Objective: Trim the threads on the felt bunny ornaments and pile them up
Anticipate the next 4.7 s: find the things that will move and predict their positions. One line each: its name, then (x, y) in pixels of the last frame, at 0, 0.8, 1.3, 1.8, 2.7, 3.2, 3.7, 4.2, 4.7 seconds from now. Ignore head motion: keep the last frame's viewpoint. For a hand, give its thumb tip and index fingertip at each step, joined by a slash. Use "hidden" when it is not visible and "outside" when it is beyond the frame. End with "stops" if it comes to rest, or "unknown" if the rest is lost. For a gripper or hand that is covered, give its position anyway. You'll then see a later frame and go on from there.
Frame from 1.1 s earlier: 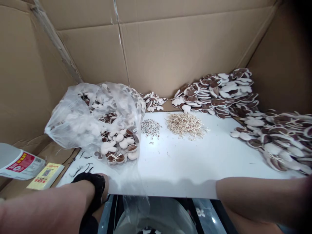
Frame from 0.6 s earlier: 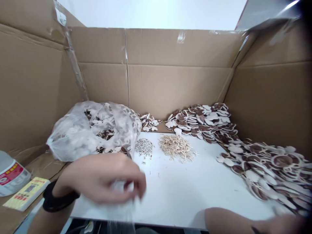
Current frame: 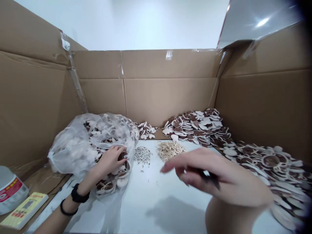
brown felt bunny ornament with bow: (122, 155) (157, 129) (153, 123) (141, 117) (137, 117) (138, 116) (149, 120) (146, 124) (146, 124)
black thread snips: (209, 177) (178, 134) (171, 134) (171, 134) (169, 133) (175, 131) hidden hidden hidden
left hand: (126, 157)/(127, 150) (159, 138)/(160, 121) (151, 125)/(149, 110) (143, 121)/(146, 117) (138, 119)/(142, 118) (140, 119)/(143, 118) (146, 123)/(151, 128) (144, 125)/(145, 133) (147, 129)/(148, 130)
right hand: (184, 180)/(165, 181) (164, 126)/(159, 137) (160, 124)/(158, 134) (160, 118)/(160, 132) (152, 129)/(142, 136) (156, 128)/(151, 113) (154, 123)/(154, 135) (151, 128)/(152, 138) (152, 125)/(151, 137)

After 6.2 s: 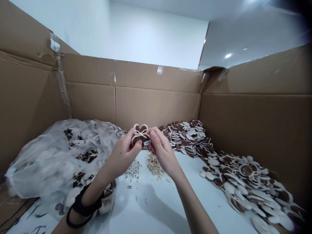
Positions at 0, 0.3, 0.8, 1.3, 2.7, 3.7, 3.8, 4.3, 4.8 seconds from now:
brown felt bunny ornament with bow: (141, 136) (146, 140) (144, 149) (134, 139) (134, 124) hidden hidden hidden hidden
black thread snips: hidden hidden (161, 146) (153, 150) (198, 162) hidden hidden hidden (181, 152)
left hand: (141, 140)/(143, 140) (143, 139)/(142, 146) (137, 135)/(138, 145) (128, 127)/(129, 138) (130, 132)/(129, 123) (103, 150)/(102, 147) (103, 150)/(102, 148) unknown
right hand: (149, 131)/(146, 141) (145, 135)/(150, 145) (147, 135)/(150, 145) (139, 144)/(147, 156) (208, 148)/(191, 152) unknown

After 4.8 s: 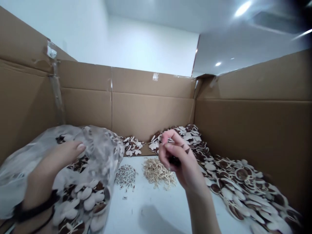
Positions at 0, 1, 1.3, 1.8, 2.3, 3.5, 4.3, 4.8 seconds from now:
black thread snips: (176, 158) (161, 162) (161, 162) (160, 158) hidden (152, 153) hidden hidden
left hand: (89, 144)/(84, 148) (136, 152)/(139, 135) (137, 151)/(132, 134) (136, 150)/(130, 131) (136, 150)/(129, 131) (138, 151)/(134, 140) (133, 146)/(131, 138) (133, 144)/(135, 135)
right hand: (166, 141)/(166, 144) (148, 153)/(150, 153) (151, 148)/(153, 149) (149, 146)/(145, 150) (146, 152)/(142, 153) (142, 144)/(149, 154) (143, 151)/(146, 162) (146, 152)/(147, 164)

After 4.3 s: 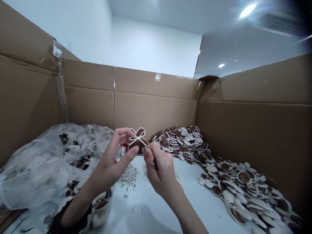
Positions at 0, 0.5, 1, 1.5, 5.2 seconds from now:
brown felt bunny ornament with bow: (138, 141) (139, 142) (149, 165) (117, 149) hidden
black thread snips: hidden hidden (177, 180) (171, 176) (178, 144)
left hand: (136, 145)/(134, 138) (136, 144)/(139, 135) (144, 160)/(150, 143) (136, 161)/(129, 143) (131, 138)/(131, 147)
right hand: (146, 151)/(149, 162) (148, 152)/(150, 164) (159, 165)/(160, 183) (184, 144)/(189, 169) (171, 129)/(173, 134)

